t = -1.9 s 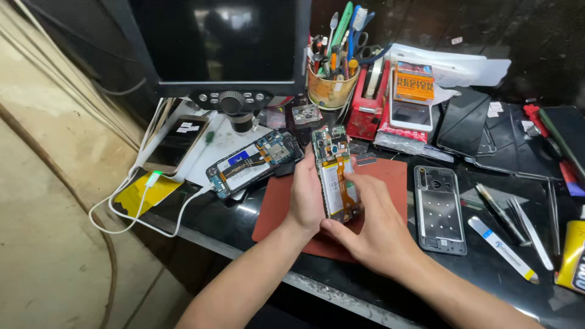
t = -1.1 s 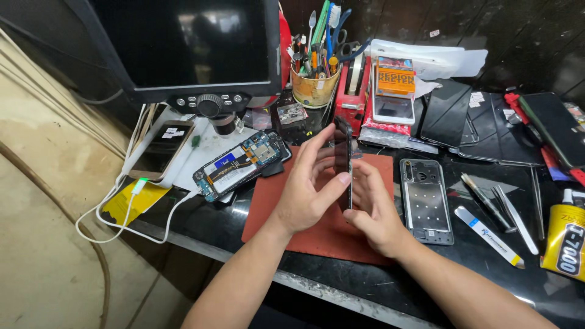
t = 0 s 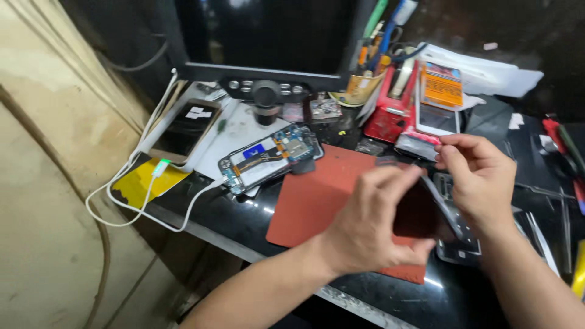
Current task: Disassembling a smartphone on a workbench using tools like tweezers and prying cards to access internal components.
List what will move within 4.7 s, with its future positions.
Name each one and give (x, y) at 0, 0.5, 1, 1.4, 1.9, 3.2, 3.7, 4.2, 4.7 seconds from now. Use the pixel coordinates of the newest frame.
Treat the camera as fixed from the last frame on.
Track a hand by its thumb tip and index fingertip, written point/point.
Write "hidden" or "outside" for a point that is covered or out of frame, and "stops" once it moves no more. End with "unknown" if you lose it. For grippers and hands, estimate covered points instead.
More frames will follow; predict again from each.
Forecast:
smartphone with exposed battery and orange flex cable: (434, 210) (427, 231) (382, 173) (385, 173) (364, 174) (376, 172) (364, 167) (370, 172) (367, 175)
long steel tweezers: (567, 218) (567, 218) (567, 218) (567, 218) hidden (580, 224) (569, 219) (504, 183) (485, 191)
left hand: (428, 234)/(405, 165) (424, 244)/(422, 199) (411, 207)/(370, 136) (395, 200)/(374, 141) (370, 192)/(350, 140) (391, 195)/(355, 138) (387, 187)/(344, 132) (384, 189)/(341, 138) (379, 190)/(350, 150)
right hand: (449, 143)/(446, 137) (351, 109)/(348, 105) (523, 160)/(522, 157) outside (565, 225)/(573, 221) (566, 214)/outside (524, 205)/(519, 196) (459, 175)/(480, 171) (441, 176)/(469, 177)

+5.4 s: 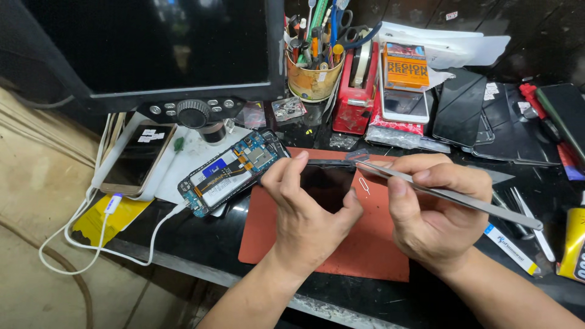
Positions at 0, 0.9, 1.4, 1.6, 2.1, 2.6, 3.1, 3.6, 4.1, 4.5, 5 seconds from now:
smartphone with exposed battery and orange flex cable: (325, 180) (323, 183) (325, 183) (325, 183) (326, 185) (326, 185) (322, 182) (321, 182) (325, 184) (329, 188) (329, 196)
long steel tweezers: (448, 194) (422, 225) (452, 189) (454, 182) (453, 164) (454, 167) (427, 204) (409, 226) (438, 195) (461, 171) (448, 168)
left hand: (345, 193)/(299, 158) (339, 193)/(297, 163) (342, 194)/(297, 161) (342, 195)/(298, 161) (344, 198)/(301, 161) (345, 197)/(301, 162) (340, 193)/(293, 161) (340, 192)/(292, 162) (342, 197)/(294, 164) (355, 194)/(303, 165) (357, 197)/(327, 184)
right hand: (400, 179)/(431, 177) (375, 199)/(389, 206) (397, 177)/(418, 175) (398, 175)/(419, 168) (406, 161)/(422, 156) (404, 167)/(419, 156) (387, 192)/(407, 186) (372, 198)/(374, 200) (388, 185)/(401, 181) (404, 174)/(422, 160) (403, 177)/(418, 157)

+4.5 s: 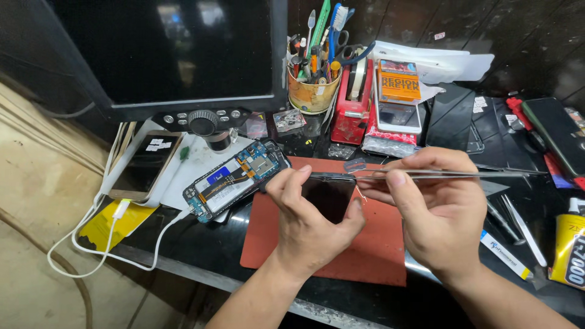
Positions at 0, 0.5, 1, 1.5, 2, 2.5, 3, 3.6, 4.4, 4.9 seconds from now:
smartphone with exposed battery and orange flex cable: (327, 192) (327, 199) (328, 210) (329, 222) (325, 241) (326, 237) (331, 232) (328, 238) (324, 239) (323, 239)
long steel tweezers: (446, 174) (436, 172) (431, 177) (490, 180) (360, 211) (355, 215) stops
white backing sheet: (423, 57) (423, 57) (423, 57) (423, 57) (423, 57) (423, 57) (431, 56) (441, 40) (409, 54) (409, 54)
left hand: (352, 198)/(302, 170) (353, 200)/(325, 187) (351, 217)/(337, 209) (350, 224)/(334, 217) (356, 246)/(334, 250) (354, 245)/(335, 247) (360, 242)/(339, 243) (356, 246)/(337, 248) (348, 244)/(329, 247) (346, 243)/(330, 247)
right hand: (396, 177)/(412, 165) (395, 180)/(408, 162) (393, 190)/(405, 167) (456, 180)/(436, 175) (363, 225)/(367, 213) (446, 81)/(445, 74) (487, 59)/(491, 57) (503, 40)/(498, 36) (416, 59)/(420, 40) (417, 54)/(429, 55)

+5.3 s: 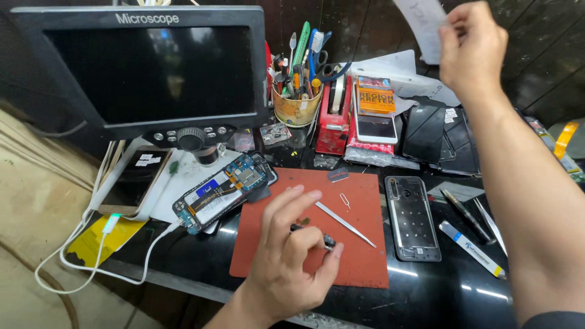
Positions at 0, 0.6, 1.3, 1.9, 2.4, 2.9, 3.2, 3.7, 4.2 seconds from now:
smartphone with exposed battery and orange flex cable: (315, 239) (320, 237) (319, 239) (317, 234) (323, 238) (307, 237) (307, 238) (301, 237) (292, 230)
white plastic prying sheet: (422, 23) (468, 90) (364, 258) (363, 278) (366, 276) (359, 275) (361, 278) (364, 282) (374, 274)
left hand: (336, 244)/(316, 246) (338, 248)/(324, 238) (310, 258)/(319, 242) (310, 251)/(320, 238) (316, 250)/(325, 242) (326, 258)/(287, 223) (335, 253)/(272, 217) (320, 250)/(277, 217) (320, 251)/(271, 206)
right hand: (444, 29)/(448, 23) (468, 89)/(496, 65) (379, 260)/(380, 252) (361, 254)/(355, 246) (363, 255)/(361, 256) (356, 258)/(357, 260) (357, 260)/(352, 255) (358, 271)/(359, 264) (376, 269)/(376, 261)

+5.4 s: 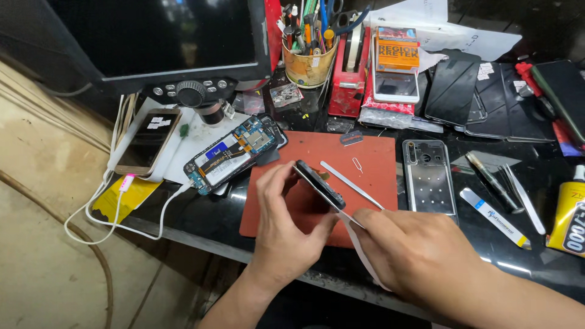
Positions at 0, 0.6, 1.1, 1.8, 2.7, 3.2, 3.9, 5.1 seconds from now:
smartphone with exposed battery and orange flex cable: (316, 189) (311, 187) (318, 196) (307, 190) (319, 183) (324, 181) (326, 180) (328, 195)
white plastic prying sheet: (366, 249) (374, 249) (402, 226) (385, 219) stops
left hand: (338, 213)/(290, 164) (329, 213)/(286, 163) (329, 217)/(296, 172) (327, 227)/(293, 163) (331, 226)/(299, 154) (336, 221)/(303, 149) (337, 218)/(303, 147) (294, 177)/(344, 165)
right hand: (361, 227)/(365, 230) (368, 243)/(377, 242) (409, 226)/(434, 230) (343, 232)/(340, 147) (333, 238)/(322, 169) (337, 237)/(322, 176) (340, 237)/(325, 174) (370, 178)/(378, 178)

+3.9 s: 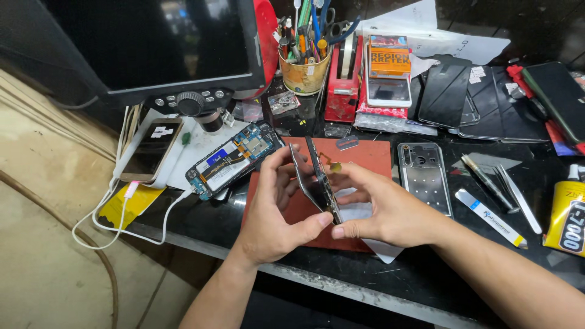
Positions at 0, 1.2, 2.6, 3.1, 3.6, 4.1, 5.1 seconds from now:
smartphone with exposed battery and orange flex cable: (318, 183) (320, 197) (341, 199) (351, 187) (355, 180) (352, 184) (353, 188)
left hand: (328, 219)/(296, 151) (288, 180)/(336, 168) (324, 186)/(354, 173) (342, 166)/(374, 173) (338, 154)/(378, 164) (334, 159)/(374, 174) (345, 164)/(372, 201)
right hand: (332, 237)/(318, 177) (359, 179)/(367, 179) (368, 189)/(370, 187) (376, 183)/(403, 183) (388, 154)/(407, 166) (380, 179)/(383, 182) (379, 173)/(384, 186)

